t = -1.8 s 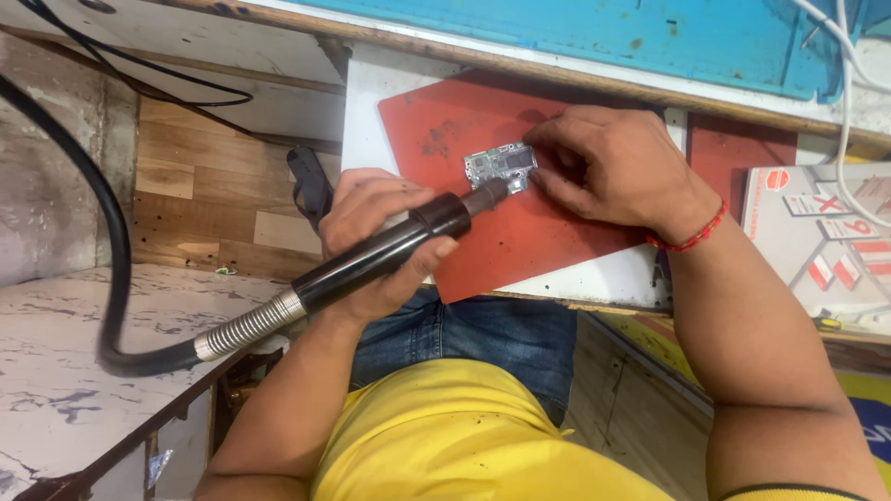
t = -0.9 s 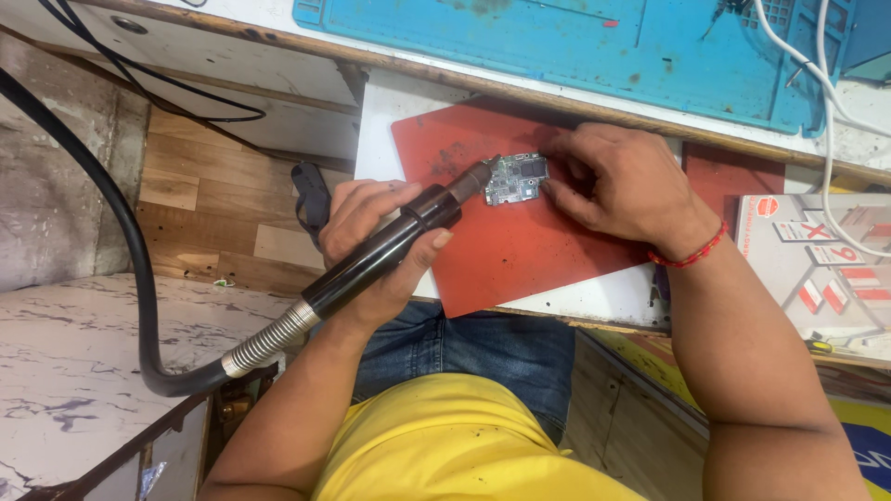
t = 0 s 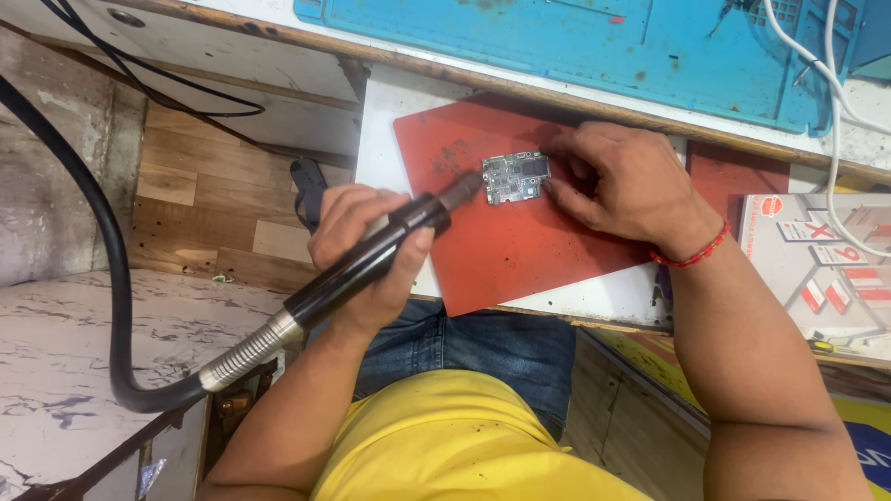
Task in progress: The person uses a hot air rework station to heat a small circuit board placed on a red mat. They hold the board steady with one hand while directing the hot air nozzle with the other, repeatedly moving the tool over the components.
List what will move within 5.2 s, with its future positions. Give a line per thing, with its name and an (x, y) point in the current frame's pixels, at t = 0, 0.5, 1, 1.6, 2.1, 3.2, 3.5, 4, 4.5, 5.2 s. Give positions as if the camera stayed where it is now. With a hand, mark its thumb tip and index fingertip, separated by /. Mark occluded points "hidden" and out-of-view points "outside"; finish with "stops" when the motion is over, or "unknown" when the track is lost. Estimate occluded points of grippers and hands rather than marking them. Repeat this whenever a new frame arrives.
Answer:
black hot air gun handle: (368, 262) (385, 245) (379, 233) (382, 241) (361, 237) (420, 235) (419, 237) outside outside hidden
small circuit board: (515, 177) (509, 192) (508, 192) (501, 188) (498, 193) (516, 201) (515, 196) (515, 196) (515, 196) (507, 212)
purple toothbrush: hidden hidden hidden hidden (689, 221) (689, 221) (689, 221) (689, 221) (656, 234) (564, 250)
left hand: (440, 235)/(419, 211) (459, 244)/(433, 201) (453, 236)/(423, 197) (452, 236)/(425, 197) (449, 240)/(433, 198) (476, 221)/(460, 184) (510, 260)/(487, 200) (116, 97)/(140, 56) outside (495, 243)/(490, 186)
right hand: (556, 180)/(553, 151) (548, 192)/(541, 161) (545, 192)/(536, 162) (540, 192)/(532, 161) (511, 228)/(507, 154) (554, 215)/(553, 175) (501, 259)/(521, 189) (568, 217)/(611, 172) (662, 249)/(675, 230) (579, 280)/(568, 237)

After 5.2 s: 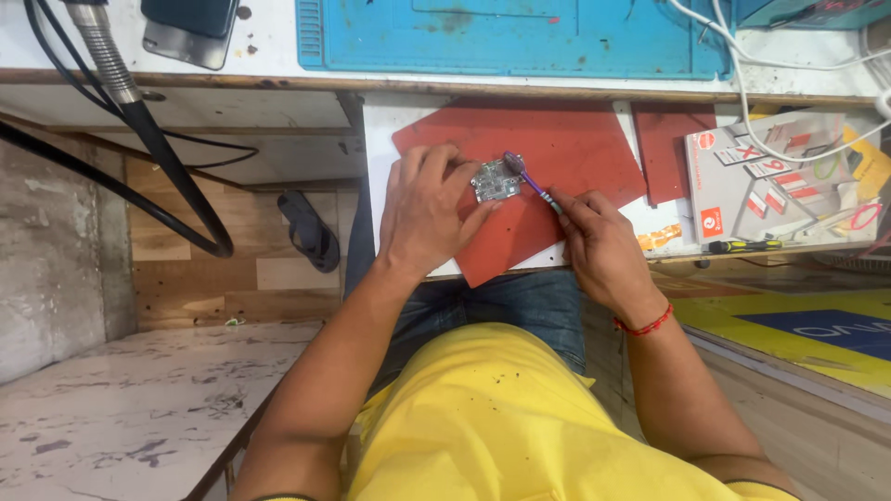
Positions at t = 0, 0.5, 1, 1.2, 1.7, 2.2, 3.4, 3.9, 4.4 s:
small circuit board: (496, 181) (497, 187) (500, 192) (500, 192) (500, 192) (500, 192) (500, 192) (514, 188) (519, 194)
purple toothbrush: (548, 199) (540, 217) (521, 242) (520, 247) (527, 253) (530, 252) (555, 121) (544, 196) (527, 211)
left hand: (493, 206)/(479, 162) (494, 209)/(477, 164) (484, 236)/(489, 210) (484, 238)/(486, 215) (485, 246)/(469, 225) (495, 235)/(465, 229) (477, 90)/(467, 105) (502, 214)/(479, 171) (505, 229)/(484, 190)
right hand: (566, 221)/(549, 189) (556, 237)/(539, 203) (540, 256)/(514, 233) (537, 262)/(511, 239) (535, 285)/(520, 258) (549, 268)/(525, 245) (550, 144)/(533, 105) (561, 229)/(532, 190) (570, 235)/(538, 194)

